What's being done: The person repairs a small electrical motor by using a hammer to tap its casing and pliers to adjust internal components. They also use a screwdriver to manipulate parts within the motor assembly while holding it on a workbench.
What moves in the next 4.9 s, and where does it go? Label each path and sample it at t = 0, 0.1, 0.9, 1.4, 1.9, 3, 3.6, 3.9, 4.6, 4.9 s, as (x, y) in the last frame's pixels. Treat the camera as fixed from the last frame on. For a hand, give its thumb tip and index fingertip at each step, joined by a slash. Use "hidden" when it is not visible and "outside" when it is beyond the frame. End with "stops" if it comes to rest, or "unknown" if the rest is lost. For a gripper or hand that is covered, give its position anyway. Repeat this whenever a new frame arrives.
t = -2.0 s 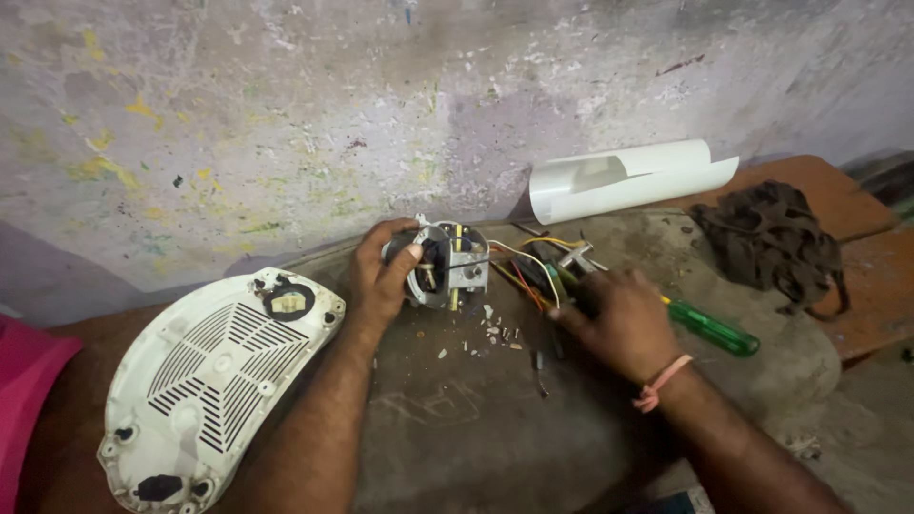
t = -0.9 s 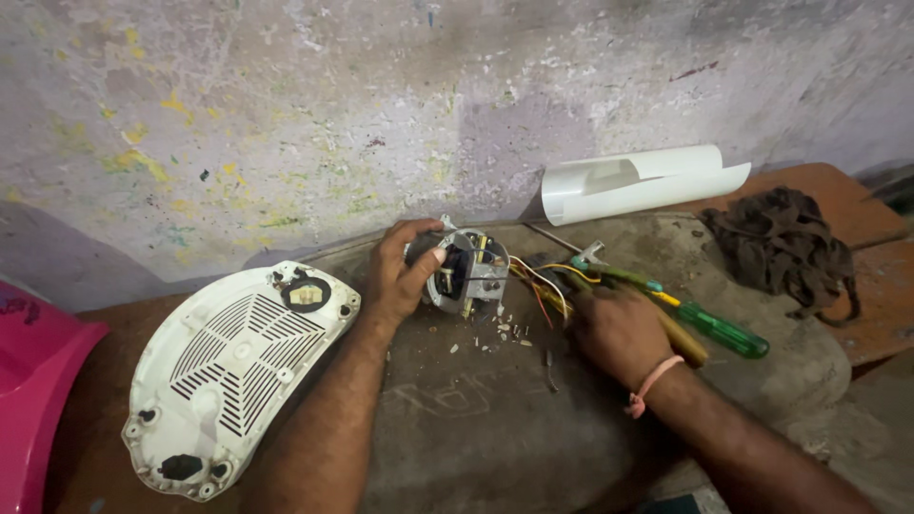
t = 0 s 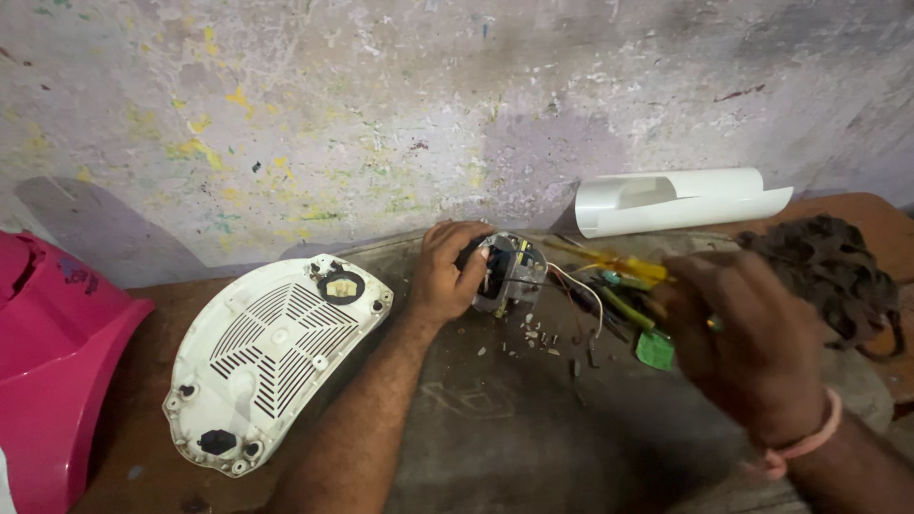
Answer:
small metal electric motor with wires: (507, 274) (507, 275) (507, 278) (510, 273) (512, 274) (514, 271) (509, 271) (507, 276) (511, 281) (521, 305)
yellow-handled screwdriver: (623, 264) (612, 268) (573, 263) (579, 257) (558, 255) (552, 242) (664, 193) (627, 285) (623, 311) (623, 311)
left hand: (483, 252)/(489, 229) (483, 254)/(489, 230) (483, 255)/(494, 234) (486, 251)/(485, 222) (489, 248)/(493, 228) (490, 242)/(494, 226) (485, 246)/(492, 226) (482, 252)/(490, 231) (492, 272)/(490, 233) (506, 355)/(520, 262)
right hand: (660, 285)/(675, 261) (644, 293)/(657, 267) (606, 286)/(612, 268) (599, 287)/(601, 249) (590, 271)/(575, 250) (589, 286)/(570, 259) (675, 227)/(662, 199) (651, 307)/(628, 287) (666, 319)/(677, 296) (666, 324)/(678, 295)

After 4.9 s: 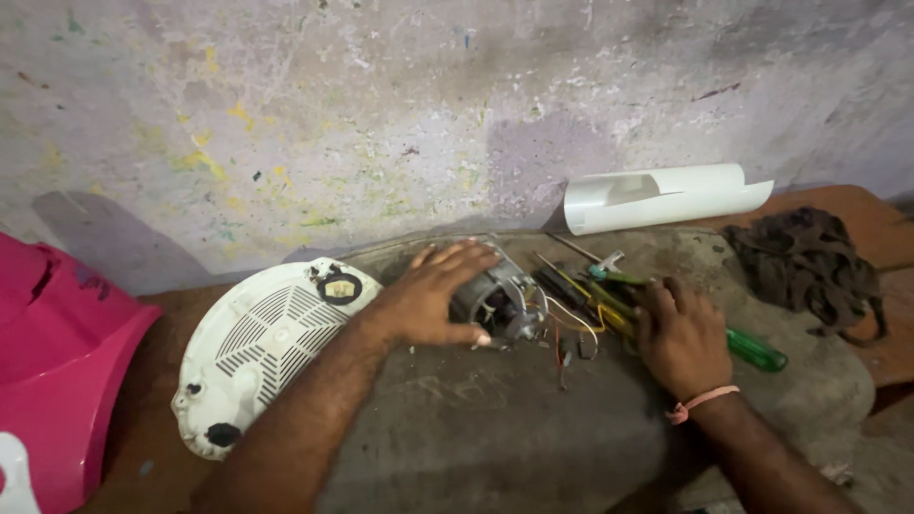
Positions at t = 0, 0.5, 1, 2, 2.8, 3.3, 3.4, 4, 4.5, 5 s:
small metal electric motor with wires: (500, 297) (508, 310) (505, 315) (472, 215) (461, 205) (454, 207) (456, 211) (455, 218) (460, 219) (461, 222)
small wooden-handled hammer: (626, 283) (626, 283) (626, 283) (626, 283) (626, 283) (648, 291) (648, 293) (736, 271) (676, 263) (534, 218)
left hand: (486, 345)/(497, 256) (457, 314)/(535, 263) (451, 334)/(522, 276) (511, 240)/(437, 223) (491, 219)/(429, 207) (480, 215)/(422, 209) (482, 220)/(418, 210) (463, 219)/(454, 197) (466, 220)/(465, 207) (466, 222)/(461, 207)
right hand: (639, 311)/(649, 283) (648, 309)/(654, 279) (647, 307)/(654, 280) (637, 307)/(655, 278) (642, 308)/(659, 283) (665, 329)/(683, 292) (669, 322)/(681, 294) (776, 303)/(772, 276) (670, 313)/(672, 305) (544, 254)/(551, 252)

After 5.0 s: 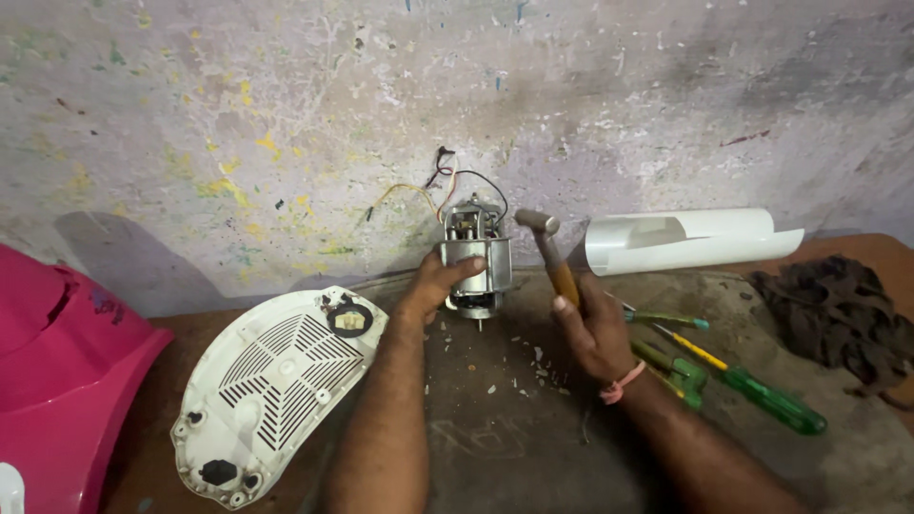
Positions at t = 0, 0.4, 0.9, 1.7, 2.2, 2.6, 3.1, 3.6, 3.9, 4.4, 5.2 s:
small metal electric motor with wires: (476, 261) (474, 266) (477, 254) (477, 253) (478, 259) (480, 256) (476, 251) (474, 249) (468, 245) stops
small wooden-handled hammer: (557, 271) (550, 285) (551, 301) (585, 314) (561, 305) (551, 298) (554, 297) (560, 304) (549, 304) (553, 298) (563, 281)
left hand: (480, 263)/(476, 246) (485, 268)/(477, 240) (483, 264)/(475, 225) (481, 269)/(474, 225) (485, 272)/(474, 227) (488, 280)/(474, 227) (489, 279)/(466, 225) (490, 278)/(460, 216) (486, 273)/(449, 208) (489, 276)/(452, 210) (483, 287)/(429, 208)
right hand: (561, 300)/(568, 298) (556, 311)/(567, 310) (557, 323)/(563, 308) (575, 321)/(572, 316) (560, 320)/(567, 311) (548, 317)/(560, 312) (551, 318)/(560, 309) (553, 316)/(558, 311) (549, 321)/(560, 313) (552, 314)/(569, 315) (564, 311)/(548, 288)

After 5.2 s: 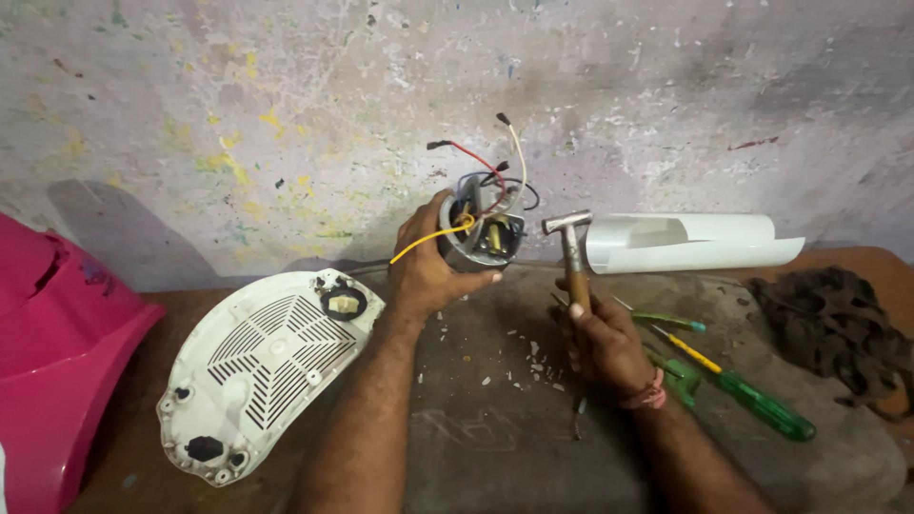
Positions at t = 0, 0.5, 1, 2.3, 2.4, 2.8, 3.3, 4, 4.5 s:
small metal electric motor with wires: (481, 233) (479, 231) (470, 226) (477, 252) (474, 252) (474, 252) (491, 251) (492, 241) (478, 239)
small wooden-handled hammer: (576, 277) (560, 292) (546, 304) (567, 297) (562, 286) (560, 294) (570, 288) (598, 295) (597, 293)
left hand: (493, 277)/(444, 192) (488, 277)/(442, 191) (481, 269)/(435, 190) (492, 257)/(465, 223) (494, 256)/(465, 221) (491, 257)/(460, 220) (494, 238)/(490, 226) (483, 231)/(483, 218) (468, 231)/(468, 211)
right hand: (573, 308)/(558, 283) (566, 324)/(565, 276) (550, 340)/(543, 301) (559, 315)/(564, 298) (559, 304)/(564, 292) (554, 313)/(565, 306) (559, 306)/(564, 305) (595, 304)/(570, 317) (596, 307)/(570, 323)

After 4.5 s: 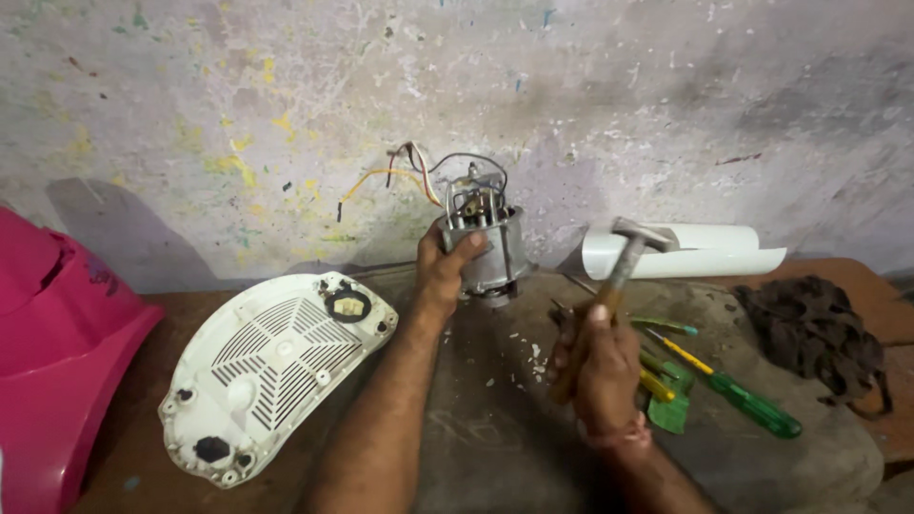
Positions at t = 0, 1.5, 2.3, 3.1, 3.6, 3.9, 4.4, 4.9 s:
small metal electric motor with wires: (484, 246) (496, 252) (497, 258) (520, 297) (529, 293) (520, 271) (522, 273) (534, 286)
small wooden-handled hammer: (607, 296) (575, 299) (595, 300) (763, 367) stops
green-handled pliers: (654, 341) (654, 341) (654, 341) (654, 341) (654, 341) (654, 341) (633, 326) (629, 324)
left hand: (476, 238)/(473, 218) (505, 244)/(464, 227) (506, 245)/(470, 224) (512, 290)/(517, 256) (545, 301)/(509, 241) (530, 315)/(483, 241) (530, 324)/(486, 245) (533, 331)/(507, 249)
right hand: (600, 310)/(575, 325) (570, 326)/(579, 316) (584, 319)/(596, 309) (597, 343)/(602, 317) (560, 315)/(562, 296) (544, 327)/(557, 293) (645, 362)/(634, 334) (638, 344)/(644, 324)

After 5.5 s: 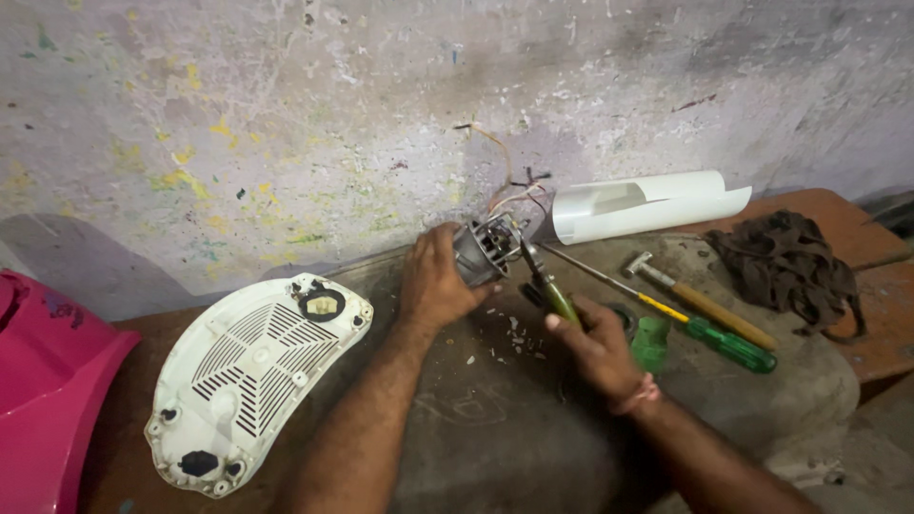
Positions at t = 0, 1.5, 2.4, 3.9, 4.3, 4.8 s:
small metal electric motor with wires: (486, 250) (464, 248) (463, 251) (480, 260) stops
green-handled pliers: (551, 290) (526, 294) (521, 298) (532, 320) stops
left hand: (497, 290)/(452, 222) (477, 283)/(430, 229) (476, 285)/(430, 231) (483, 290)/(446, 246) stops
right hand: (549, 325)/(553, 327) (523, 337)/(534, 324) (530, 327)/(536, 316) (551, 371)/(554, 326) (549, 374)/(554, 331) (557, 371)/(552, 326)

